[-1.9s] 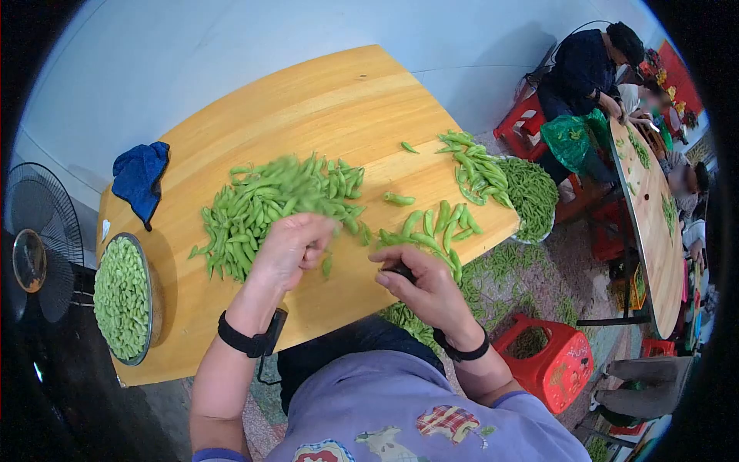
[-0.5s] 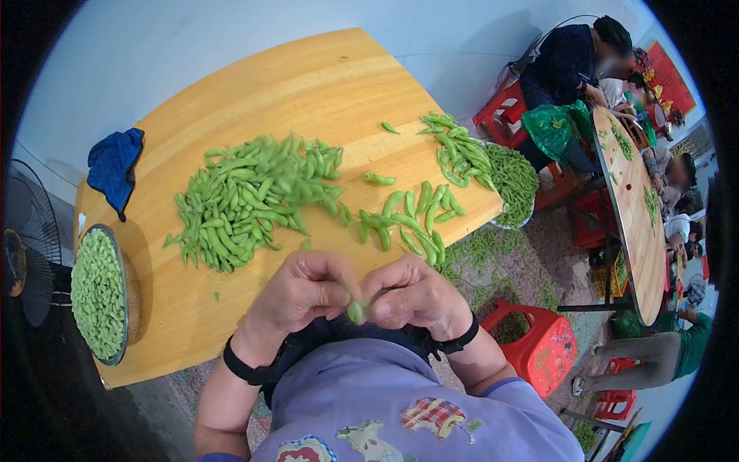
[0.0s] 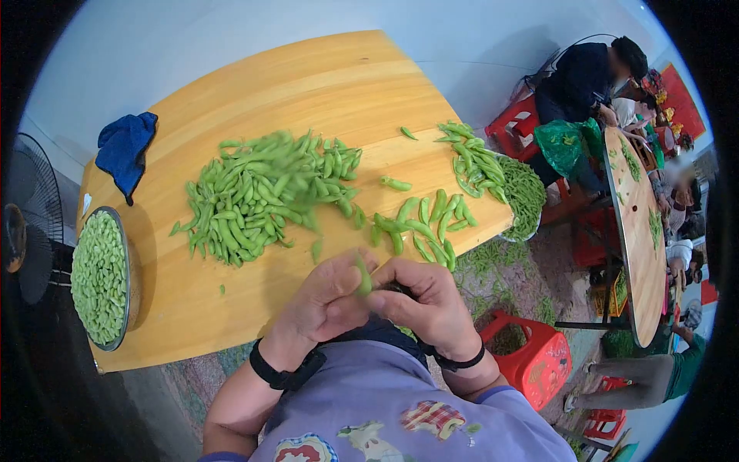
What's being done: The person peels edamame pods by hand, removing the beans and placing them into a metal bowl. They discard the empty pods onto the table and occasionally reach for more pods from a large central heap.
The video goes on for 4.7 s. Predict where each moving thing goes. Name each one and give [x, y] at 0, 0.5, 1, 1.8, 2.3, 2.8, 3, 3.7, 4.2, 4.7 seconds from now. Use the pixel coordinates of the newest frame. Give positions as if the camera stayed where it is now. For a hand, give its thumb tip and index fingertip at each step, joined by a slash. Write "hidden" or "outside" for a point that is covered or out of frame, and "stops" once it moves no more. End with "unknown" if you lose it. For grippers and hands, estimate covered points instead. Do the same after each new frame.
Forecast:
small black peeling tool: [393, 289] [383, 295] [402, 296] hidden hidden [393, 273] [394, 279] [396, 322] [382, 276] [342, 260]
long green edamame pod: hidden hidden hidden hidden [346, 255] [364, 264] [367, 270] [374, 337] [337, 265] [311, 246]
left hand: [343, 265]/[361, 272] [359, 276]/[357, 275] [363, 291]/[368, 293] [344, 219]/[354, 211] [343, 240]/[324, 241] [358, 237]/[355, 236] [365, 246]/[362, 244] [360, 311]/[360, 304] [354, 273]/[348, 273] [299, 232]/[308, 226]
right hand: [372, 299]/[372, 296] [372, 296]/[373, 283] [382, 305]/[381, 296] [375, 259]/[367, 236] [361, 271]/[362, 249] [377, 285]/[371, 268] [378, 294]/[371, 278] [389, 341]/[370, 338] [361, 287]/[365, 293] [319, 266]/[325, 263]

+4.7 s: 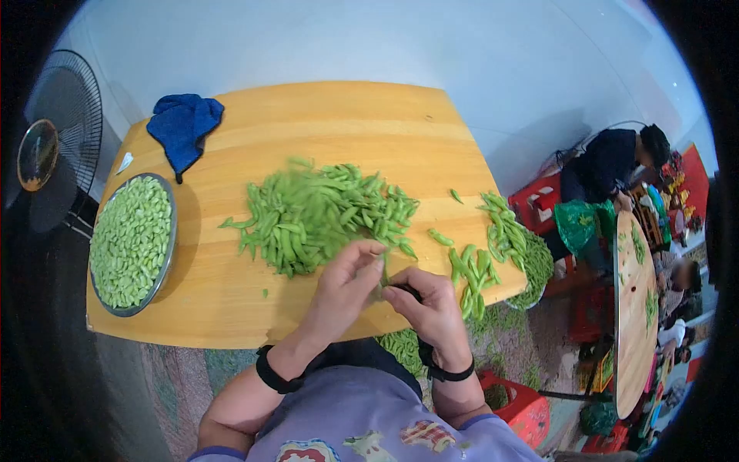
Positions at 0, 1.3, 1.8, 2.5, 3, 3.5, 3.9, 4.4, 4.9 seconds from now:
small black peeling tool: [405, 291] [320, 276] [347, 275] [327, 284] [338, 287] [343, 290] [391, 306] [496, 353] [484, 357]
long green edamame pod: [382, 275] [297, 258] [315, 272] [299, 300] [294, 292] [298, 291] [347, 304] [480, 344] hidden
left hand: [377, 261]/[383, 258] [288, 238]/[293, 230] [305, 276]/[305, 263] [288, 278]/[296, 270] [268, 284]/[272, 280] [89, 216]/[100, 216] [92, 213]/[95, 195] [84, 227]/[79, 183] [421, 315]/[429, 307]
right hand: [386, 293]/[389, 291] [302, 271]/[303, 260] [323, 282]/[324, 271] [328, 287]/[318, 282] [322, 295]/[320, 282] [326, 299]/[329, 288] [381, 312]/[382, 301] [482, 359]/[484, 334] [476, 363]/[476, 348]

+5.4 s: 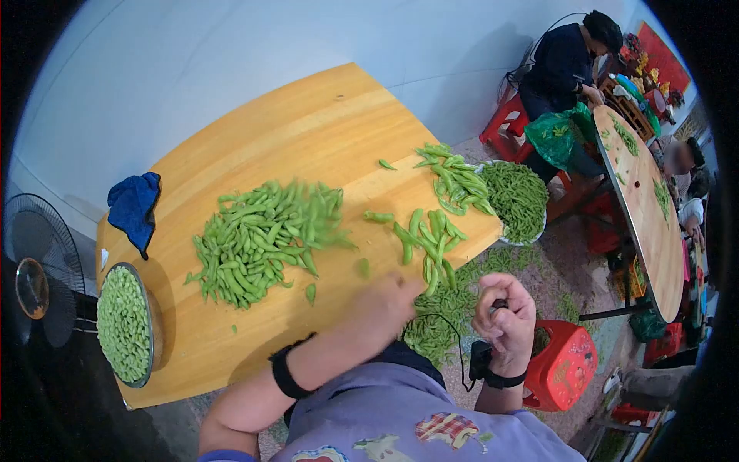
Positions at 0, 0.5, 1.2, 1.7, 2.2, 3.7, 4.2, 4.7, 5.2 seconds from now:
small black peeling tool: [498, 305] [451, 319] [405, 333] [379, 333] [381, 302] [363, 322] [370, 319] [363, 305] [370, 291]
long green edamame pod: hidden hidden hidden hidden [311, 242] [334, 328] [338, 293] [336, 286] [343, 321]
left hand: [413, 304]/[412, 299] [373, 244]/[367, 239] [351, 229]/[348, 221] [307, 239]/[310, 232] [292, 222]/[298, 224] [334, 309]/[324, 308] [348, 314]/[336, 317] [331, 294]/[333, 284] [336, 314]/[332, 301]
right hand: [502, 313]/[485, 280] [436, 331]/[432, 319] [392, 349]/[388, 336] [364, 346]/[363, 334] [361, 317]/[362, 301] [349, 331]/[347, 317] [348, 327]/[350, 321] [345, 311]/[348, 294] [350, 302]/[354, 299]

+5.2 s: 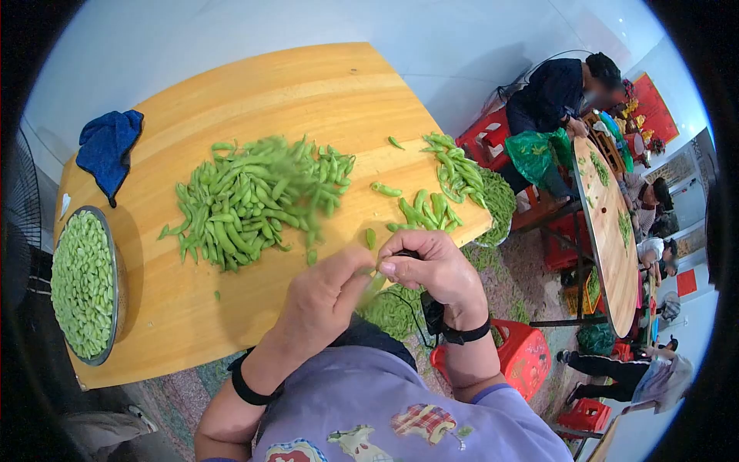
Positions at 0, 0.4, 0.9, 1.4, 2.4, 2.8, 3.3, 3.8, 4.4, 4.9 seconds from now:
small black peeling tool: [403, 256] [409, 263] [417, 272] [424, 281] [406, 288] [385, 270] [379, 274] [392, 285] [408, 300] [409, 309]
long green edamame pod: [373, 286] [391, 318] [398, 310] [387, 303] hidden hidden hidden hidden hidden hidden
green edamame pod: hidden hidden hidden hidden [316, 222] [338, 232] [364, 261] [368, 293] [368, 296] [384, 297]
left hand: [366, 279]/[366, 262] [373, 294]/[374, 285] [379, 311]/[373, 297] [381, 313]/[378, 305] [312, 236]/[301, 228] [345, 231]/[330, 239] [370, 237]/[348, 249] [369, 270]/[358, 271] [381, 307]/[377, 297] [371, 306]/[384, 289]
right hand: [382, 266]/[383, 264] [391, 281]/[389, 284] [403, 277]/[399, 283] [402, 286]/[396, 277] [390, 299]/[396, 287] [368, 279]/[376, 259] [364, 280]/[373, 261] [380, 300]/[372, 297] [388, 312]/[387, 307] [396, 309]/[401, 303]

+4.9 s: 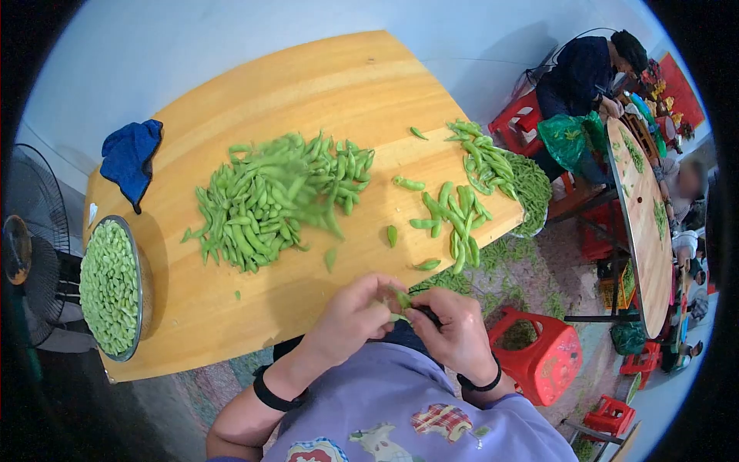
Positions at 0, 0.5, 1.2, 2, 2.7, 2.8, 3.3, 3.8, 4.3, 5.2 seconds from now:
small black peeling tool: [425, 314] [473, 299] [423, 267] [424, 277] [436, 289] [429, 288] [475, 280] [444, 284] [435, 274] [412, 292]
green edamame pod: [401, 300] [418, 277] hidden hidden hidden hidden hidden hidden hidden hidden
green edamame pod: hidden hidden [380, 243] [392, 272] [391, 281] [395, 272] [423, 272] hidden hidden hidden
green edamame pod: hidden hidden hidden hidden hidden hidden hidden hidden [383, 263] [380, 292]
left hand: [386, 310]/[401, 292] [355, 208]/[343, 206] [365, 221]/[369, 227] [382, 252]/[379, 255] [400, 293]/[402, 278] [393, 282]/[400, 266] [349, 212]/[347, 217] [331, 189]/[323, 185] [378, 236]/[375, 243] [388, 274]/[382, 275]
right hand: [412, 314]/[417, 308] [459, 303]/[468, 260] [401, 279]/[403, 258] [402, 285]/[408, 264] [413, 292]/[416, 283] [411, 287]/[418, 277] [460, 278]/[465, 252] [441, 288]/[443, 270] [419, 280]/[406, 273] [390, 304]/[391, 295]

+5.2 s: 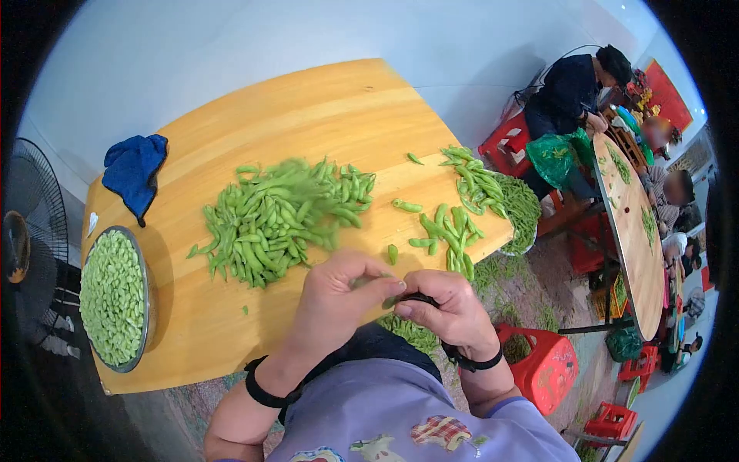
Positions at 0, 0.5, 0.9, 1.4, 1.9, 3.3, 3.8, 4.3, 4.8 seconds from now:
small black peeling tool: [417, 299] [415, 306] [428, 302] [420, 307] [462, 306] hidden [394, 285] [402, 291] [412, 302]
green edamame pod: [389, 300] [391, 316] [396, 296] [400, 284] [414, 288] hidden hidden hidden hidden
green edamame pod: hidden hidden hidden hidden hidden [359, 256] [358, 285] [374, 294] [383, 305]
left hand: [397, 284]/[391, 284] [386, 297]/[386, 299] [397, 300]/[391, 303] [395, 293]/[397, 287] [376, 251]/[373, 248] [355, 261]/[350, 260] [352, 264]/[353, 267] [374, 279]/[373, 277] [379, 287]/[379, 287]
right hand: [398, 311]/[399, 303] [404, 319]/[396, 317] [408, 312]/[406, 311] [409, 304]/[414, 297] [451, 306]/[454, 285] [380, 261]/[374, 234] [378, 295]/[372, 282] [384, 303]/[379, 292] [392, 314]/[389, 303]

